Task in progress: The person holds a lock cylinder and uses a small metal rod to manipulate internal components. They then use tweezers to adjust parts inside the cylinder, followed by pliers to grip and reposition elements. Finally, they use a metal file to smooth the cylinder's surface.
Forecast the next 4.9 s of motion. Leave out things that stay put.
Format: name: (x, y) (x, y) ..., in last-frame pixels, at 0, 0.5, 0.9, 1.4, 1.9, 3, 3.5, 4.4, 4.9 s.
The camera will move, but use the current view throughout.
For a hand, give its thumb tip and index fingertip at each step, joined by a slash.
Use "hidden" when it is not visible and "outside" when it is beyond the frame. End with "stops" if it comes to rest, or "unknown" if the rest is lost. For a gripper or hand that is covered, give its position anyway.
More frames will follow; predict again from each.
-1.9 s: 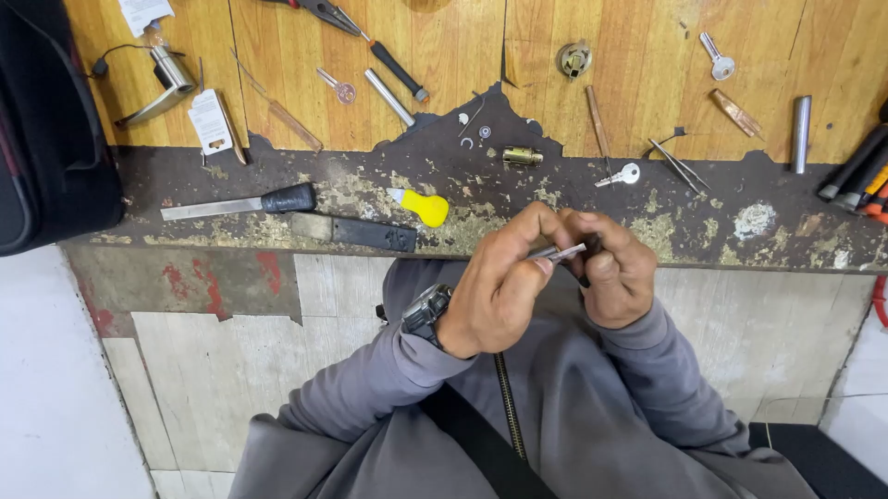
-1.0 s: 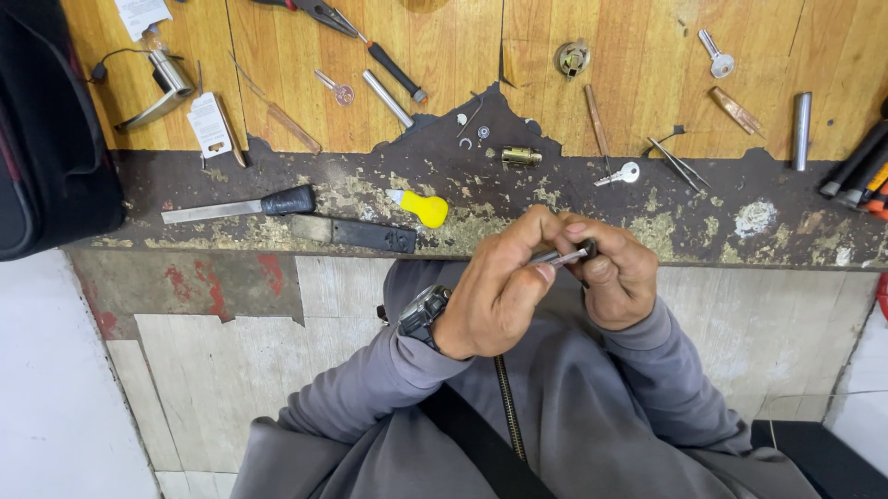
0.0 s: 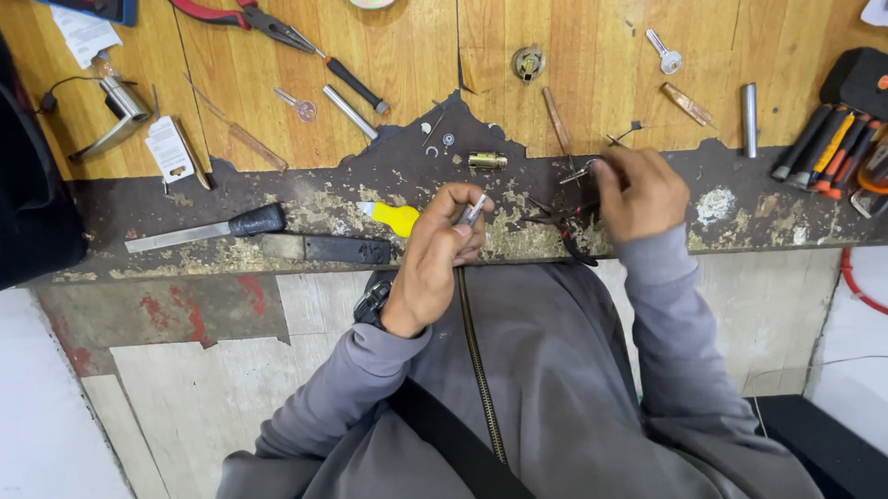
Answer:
silver lock cylinder: (472, 212) (487, 219) stops
long copper-handled pick: (556, 122) (545, 134) (568, 305) (486, 338) (481, 336) (456, 332) (436, 296) (456, 291) (474, 319)
left hand: (467, 232)/(492, 208) (479, 242)/(507, 214) (495, 232)/(509, 210) (500, 233)/(508, 205) (499, 232)/(506, 203) (499, 230)/(506, 201) (499, 231)/(500, 200) (496, 230)/(500, 202) (491, 223)/(499, 190)
right hand: (593, 165)/(602, 156) (569, 158)/(581, 151) (565, 248)/(589, 242) (541, 252)/(564, 255) (539, 249)/(558, 258) (539, 256)/(549, 263) (541, 230)/(581, 238) (537, 230)/(571, 242) (534, 236)/(537, 264)

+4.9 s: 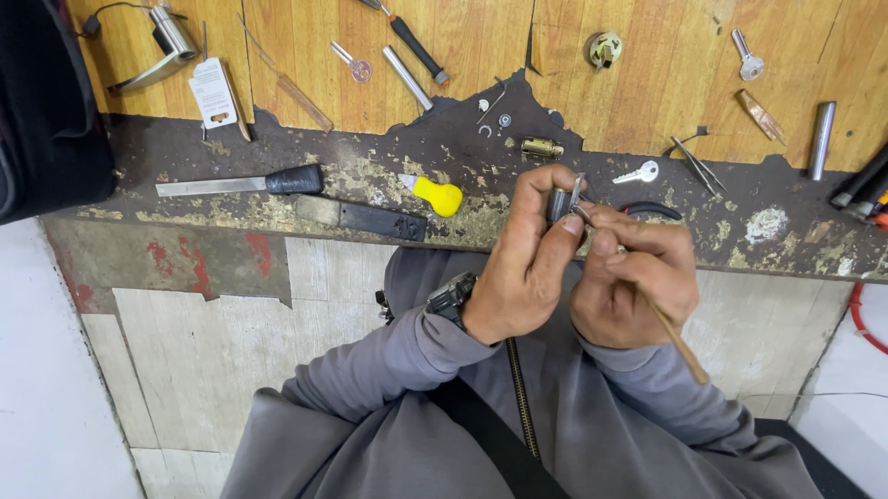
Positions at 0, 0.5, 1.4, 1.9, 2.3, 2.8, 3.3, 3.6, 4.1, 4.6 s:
silver lock cylinder: (565, 202) (564, 203) (570, 216) (589, 236) (598, 245) (599, 246) (599, 246) (603, 240) (589, 232) (578, 216)
long copper-handled pick: (662, 319) (642, 329) (672, 165) (650, 206) (638, 237) (637, 243) (636, 245) (642, 233) (649, 193) (741, 234)
left hand: (565, 212)/(578, 178) (566, 215)/(574, 176) (562, 236)/(578, 209) (575, 249)/(603, 222) (587, 250)/(605, 227) (587, 252)/(601, 231) (587, 253)/(601, 235) (590, 249)/(607, 226) (578, 248)/(601, 214) (569, 238)/(588, 203)
right hand: (608, 232)/(607, 261) (586, 228)/(588, 258) (658, 197)/(615, 165) (650, 179)/(625, 197) (621, 214)/(622, 216) (623, 216)/(614, 237) (623, 217)/(612, 241) (626, 209)/(616, 221) (670, 191)/(632, 182) (736, 244)/(726, 229)

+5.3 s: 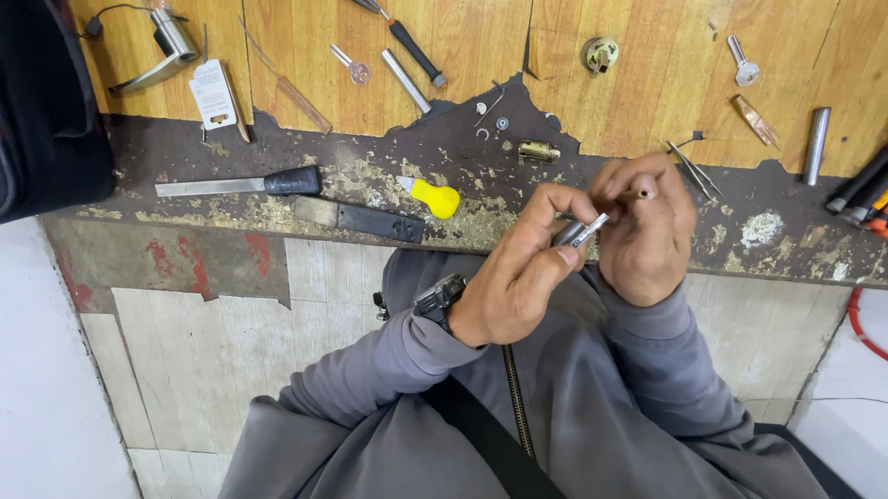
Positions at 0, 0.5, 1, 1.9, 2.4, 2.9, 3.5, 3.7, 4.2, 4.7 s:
silver lock cylinder: (579, 233) (585, 240) (585, 244) (574, 244) (579, 248) (579, 233) (566, 213) stops
long copper-handled pick: (634, 195) (624, 231) (617, 240) (631, 229) (650, 232) (640, 213) (710, 303) (709, 306) (699, 295) (667, 329)
left hand: (566, 252)/(589, 227) (569, 257)/(592, 234) (570, 260)/(593, 240) (573, 257)/(587, 226) (573, 264)/(587, 232) (574, 247)/(587, 219) (565, 232)/(581, 195) stops
right hand: (641, 184)/(615, 195) (612, 212)/(606, 211) (606, 217)/(606, 221) (594, 233)/(605, 246) (599, 232)/(606, 253) (610, 220)/(601, 229) (647, 272)/(651, 258) (640, 264)/(662, 256) (630, 253)/(650, 248) (603, 268)/(610, 261)

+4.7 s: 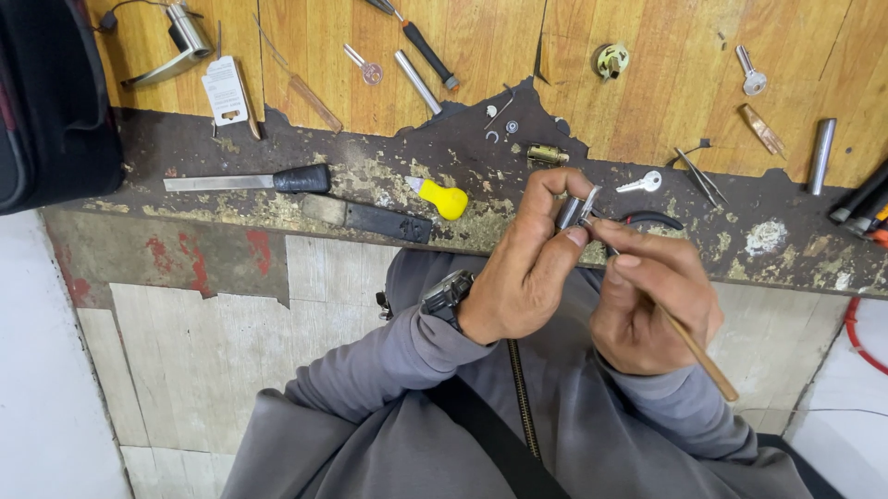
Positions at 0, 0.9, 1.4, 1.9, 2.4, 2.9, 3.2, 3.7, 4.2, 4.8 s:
silver lock cylinder: (577, 211) (574, 238) (584, 248) (524, 206) (558, 212) (584, 227) stops
long copper-handled pick: (680, 330) (796, 289) (645, 222) (716, 186) (727, 192) (672, 337) (663, 313) (667, 300) (682, 293) (662, 290)
metal tweezers: (699, 177) (699, 177) (699, 177) (699, 177) (723, 181) (801, 320) (753, 303) (746, 293) (756, 284) (718, 286)
left hand: (575, 230)/(589, 197) (570, 249)/(586, 231) (575, 263)/(597, 229) (518, 220)/(530, 192) (555, 227)/(569, 211) (582, 240)/(600, 216) stops
right hand: (616, 269)/(623, 262) (732, 269)/(707, 257) (658, 208)/(612, 242) (702, 175)/(697, 168) (709, 193)/(725, 183) (643, 282)/(679, 275) (633, 272)/(660, 269) (632, 265)/(663, 261) (640, 261)/(668, 259) (628, 265)/(654, 260)

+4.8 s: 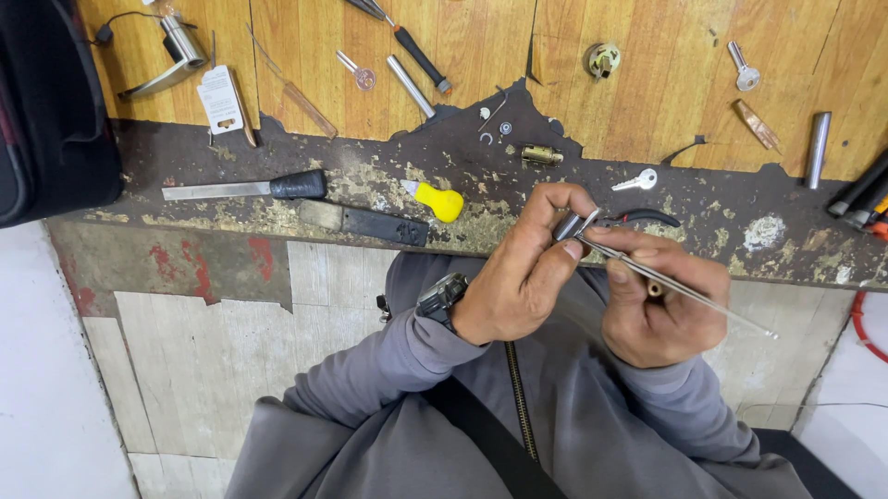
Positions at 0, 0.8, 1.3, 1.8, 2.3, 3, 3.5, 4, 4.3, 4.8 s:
silver lock cylinder: (574, 226) (568, 225) (569, 231) (589, 241) (620, 255) (614, 259) (615, 267) (614, 271) (613, 270) (601, 264)
long copper-handled pick: (653, 288) (629, 292) (635, 284) (706, 239) (650, 248) (646, 254) (653, 265) (652, 268) (649, 272) (707, 328)
metal tweezers: (677, 287) (638, 285) (643, 273) (647, 294) (685, 311) (669, 298) (665, 320) (661, 320) (659, 330) (684, 348)
left hand: (571, 242)/(587, 212) (580, 240)/(586, 196) (582, 241)/(592, 226) (583, 260)/(602, 257) (602, 271)/(630, 271) (597, 273)/(623, 273) (598, 285)/(624, 283) (596, 287)/(620, 288) (593, 286)/(620, 285) (604, 283)/(629, 253)
right hand: (620, 264)/(645, 259) (586, 250)/(608, 242) (595, 246)/(617, 234) (721, 246)/(694, 235) (631, 231)/(617, 237) (633, 234)/(613, 258) (638, 239)/(610, 267) (631, 248)/(606, 273) (635, 238)/(611, 261) (619, 329)/(655, 269)

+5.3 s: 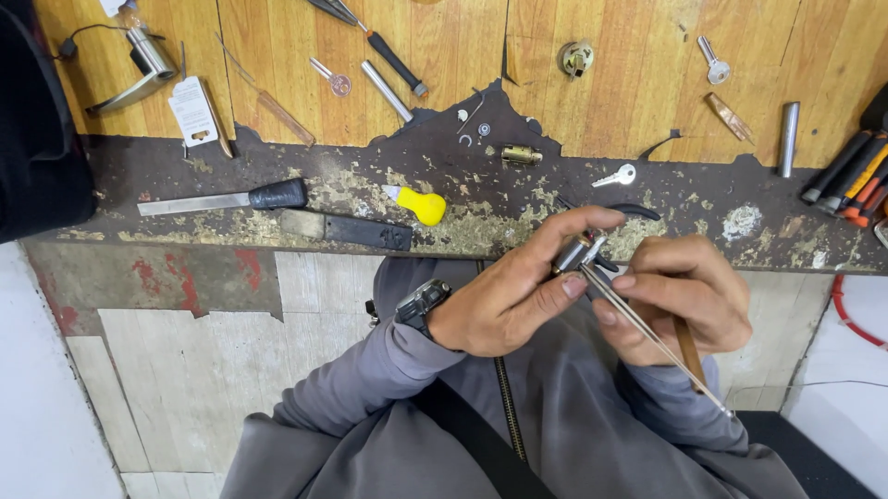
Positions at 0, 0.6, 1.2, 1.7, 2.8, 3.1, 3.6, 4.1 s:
silver lock cylinder: (579, 252) (574, 243) (572, 240) (571, 237) (541, 208) (538, 205) (540, 220) (539, 221)
long copper-handled pick: (687, 347) (685, 355) (683, 349) (713, 336) (676, 201) (707, 264) (750, 246) (623, 154)
metal tweezers: (655, 340) (668, 317) (678, 315) (717, 306) (627, 154) (627, 154) (627, 154) (619, 133)
left hand: (579, 277)/(614, 212) (576, 265)/(610, 215) (577, 261)/(603, 211) (573, 258)/(605, 213) (543, 229)/(564, 205) (532, 227)/(565, 200) (528, 238)/(576, 220) (528, 248)/(574, 210)
right hand: (606, 302)/(624, 280) (606, 288)/(634, 267) (612, 286)/(635, 267) (641, 281)/(661, 268) (662, 174)/(646, 180) (698, 262)/(642, 235) (720, 236)/(664, 228) (620, 168)/(631, 152)

